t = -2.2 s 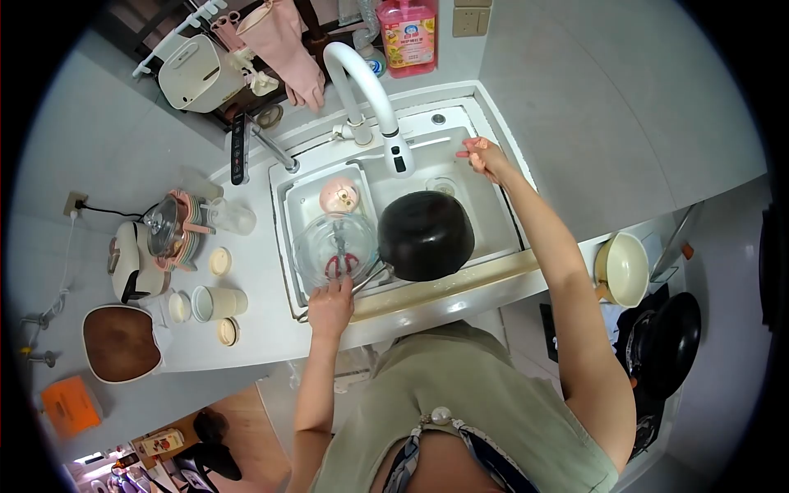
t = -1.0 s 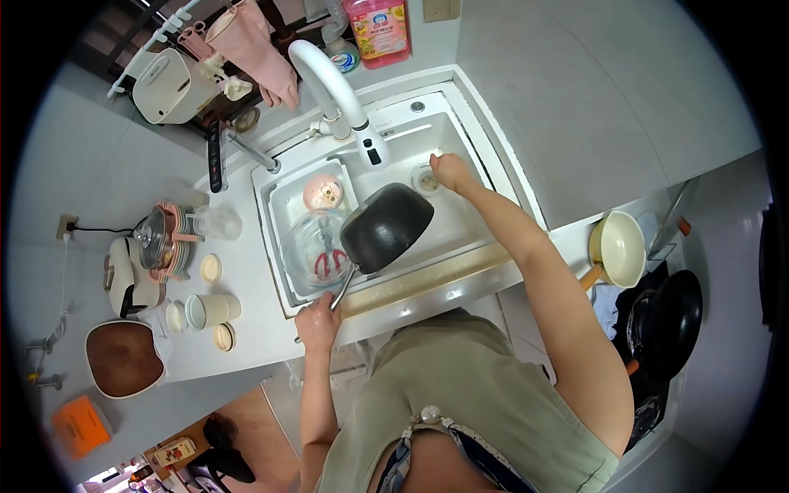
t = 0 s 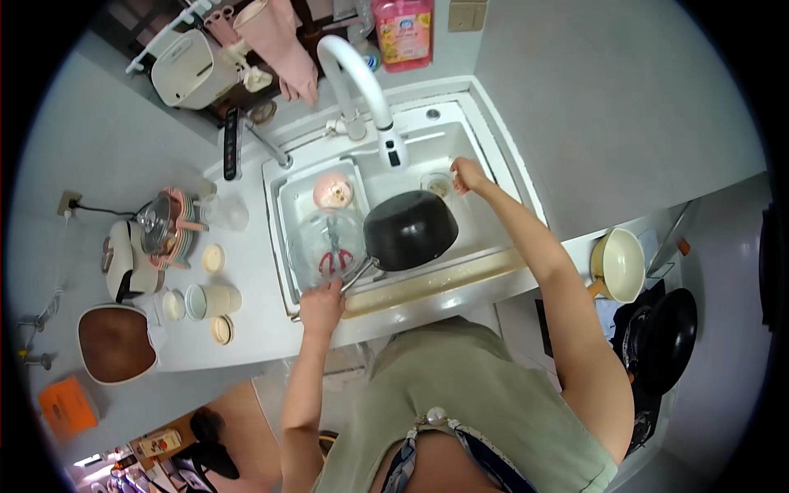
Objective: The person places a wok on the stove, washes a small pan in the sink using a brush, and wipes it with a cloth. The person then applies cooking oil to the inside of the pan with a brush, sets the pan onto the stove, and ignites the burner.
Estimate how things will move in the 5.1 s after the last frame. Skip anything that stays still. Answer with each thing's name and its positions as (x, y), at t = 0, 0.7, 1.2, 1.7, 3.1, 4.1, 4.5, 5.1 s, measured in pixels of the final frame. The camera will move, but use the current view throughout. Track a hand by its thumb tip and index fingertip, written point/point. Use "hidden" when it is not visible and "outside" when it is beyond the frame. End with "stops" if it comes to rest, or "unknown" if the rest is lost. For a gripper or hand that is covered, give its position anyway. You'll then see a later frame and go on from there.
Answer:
small black pan with steel handle: (409, 230) (397, 221) (428, 234) (468, 235) (446, 225) (429, 220) (430, 220) (444, 231)
orange cloth: (457, 181) (463, 144) (568, 152) (423, 230) (509, 209) (436, 257) (405, 267) (483, 145)
left hand: (336, 294)/(334, 287) (342, 296)/(334, 294) (370, 319)/(360, 322) (414, 331)/(399, 334) (409, 320)/(399, 324) (404, 318)/(396, 320) (406, 316)/(398, 319) (402, 324)/(393, 327)
right hand: (455, 162)/(451, 173) (473, 129)/(470, 137) (604, 142)/(582, 122) (438, 235)/(439, 232) (470, 221)/(470, 207) (441, 253)/(444, 259) (411, 269)/(411, 262) (493, 155)/(498, 162)

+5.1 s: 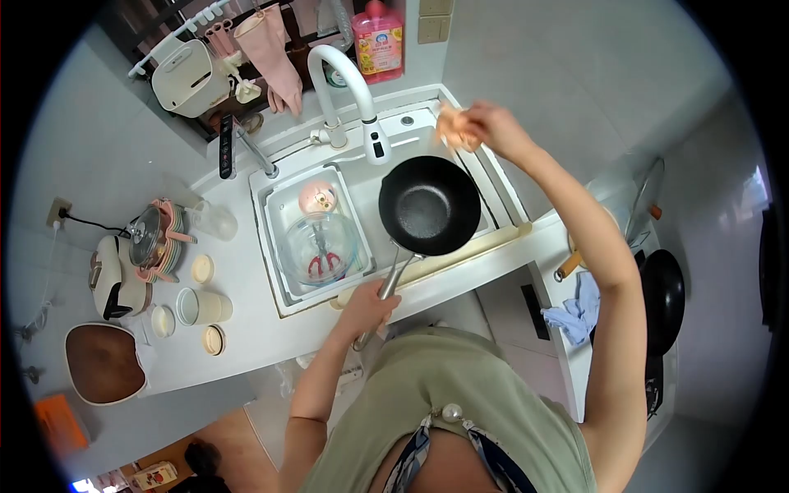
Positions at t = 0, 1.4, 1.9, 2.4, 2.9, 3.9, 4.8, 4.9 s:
small black pan with steel handle: (429, 206) (431, 205) (437, 202) (372, 166) (345, 175) (291, 188) (238, 248) (241, 245)
orange cloth: (456, 128) (416, 183) (476, 269) (469, 177) (490, 74) (436, 46) outside outside
left hand: (399, 297)/(390, 303) (396, 300)/(383, 305) (389, 292)/(379, 293) (367, 294)/(360, 299) (350, 297)/(344, 304) (307, 297)/(299, 303) (307, 324)/(309, 333) (312, 324)/(312, 332)
right hand: (465, 135)/(470, 142) (421, 192)/(414, 184) (463, 255)/(460, 264) (464, 153)/(463, 162) (505, 47)/(486, 44) outside outside outside

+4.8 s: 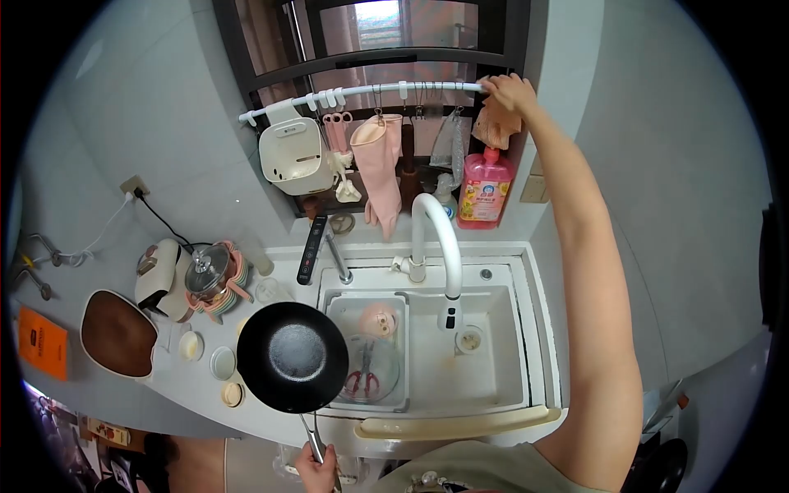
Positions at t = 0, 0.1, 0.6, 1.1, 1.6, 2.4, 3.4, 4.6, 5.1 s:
small black pan with steel handle: (292, 357) (296, 357) (351, 371) (411, 484) outside outside outside outside outside
left hand: (329, 446)/(328, 454) (334, 448)/(332, 455) (343, 471)/(333, 476) outside outside outside outside outside outside
right hand: (487, 81)/(492, 80) (484, 76)/(489, 71) (517, 63)/(524, 58) outside outside outside outside outside outside

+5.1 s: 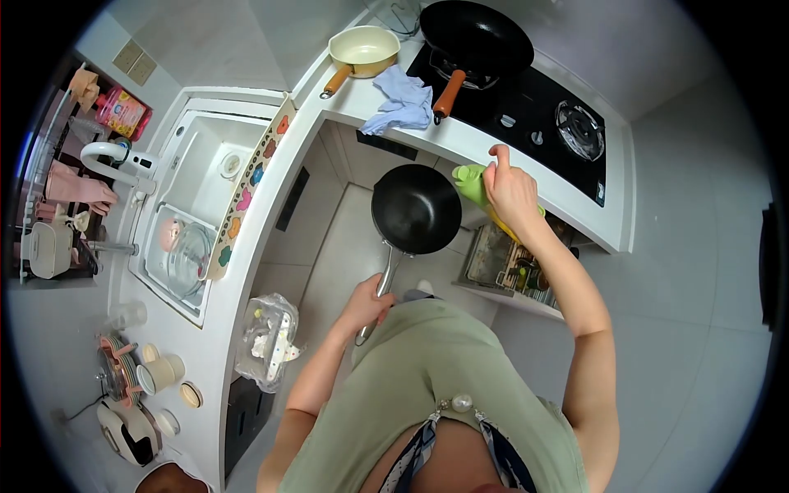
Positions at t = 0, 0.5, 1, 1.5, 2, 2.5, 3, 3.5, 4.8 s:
small black pan with steel handle: (417, 210) (417, 212) (417, 211) (411, 205) (404, 201) (397, 207) (398, 208) (380, 220) (359, 222)
oil bottle with green lid: (485, 197) (469, 210) (489, 214) (495, 221) (472, 225) (467, 231) (525, 238) (581, 284) hidden
left hand: (395, 297)/(389, 295) (397, 299)/(391, 297) (395, 299)/(390, 297) (396, 294)/(389, 294) (388, 293)/(379, 292) (385, 295)/(378, 296) (384, 295)/(379, 291) (381, 301)/(374, 302) (389, 304)/(383, 308)
right hand: (491, 168)/(495, 154) (478, 173)/(481, 159) (501, 175)/(508, 166) (517, 182)/(523, 181) (496, 196)/(502, 190) (484, 196)/(491, 191) (570, 214)/(553, 214) (580, 292)/(588, 283) (522, 146)/(529, 142)

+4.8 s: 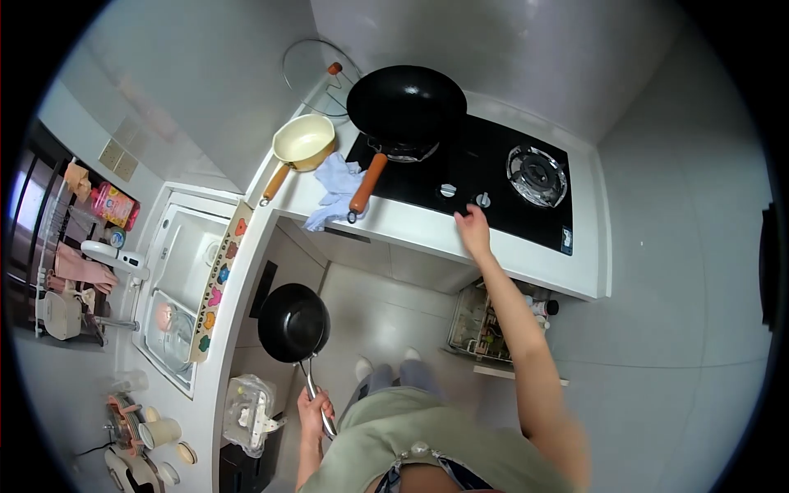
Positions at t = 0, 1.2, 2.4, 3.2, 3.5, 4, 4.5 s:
small black pan with steel handle: (293, 323) (248, 359) (246, 348) (235, 349) (242, 347) stops
black wok with wooden handle: (406, 107) (406, 107) (404, 96) (404, 121) (417, 109) (398, 104) (387, 118)
left hand: (325, 392)/(319, 396) (291, 417)/(286, 419) (283, 410)/(278, 411) (273, 411)/(268, 414) stops
right hand: (458, 218)/(468, 211) (345, 225)/(354, 207) (383, 191)/(388, 193) (441, 134)/(450, 141) (429, 172)/(432, 178) (381, 195)/(386, 198) (375, 185)/(377, 197)

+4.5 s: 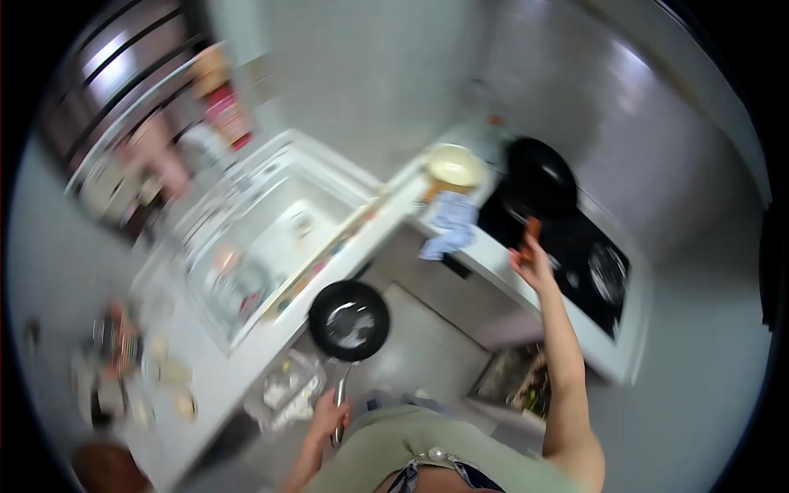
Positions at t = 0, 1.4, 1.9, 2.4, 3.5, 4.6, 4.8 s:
small black pan with steel handle: (349, 320) outside (142, 468) (155, 457) (168, 476) (176, 473) (180, 466)
small oil jar with brown lid: hidden (100, 267) (136, 219) (114, 256) (182, 379) (192, 385) (190, 378)
left hand: (352, 402)/(346, 403) outside (174, 488)/outside (190, 489)/(191, 491) outside outside outside
right hand: (529, 237)/(521, 245) (116, 292)/(124, 275) (129, 229)/(138, 207) (113, 262)/(108, 247) (189, 375)/(188, 361) (194, 371)/(193, 363) (193, 367)/(191, 360)

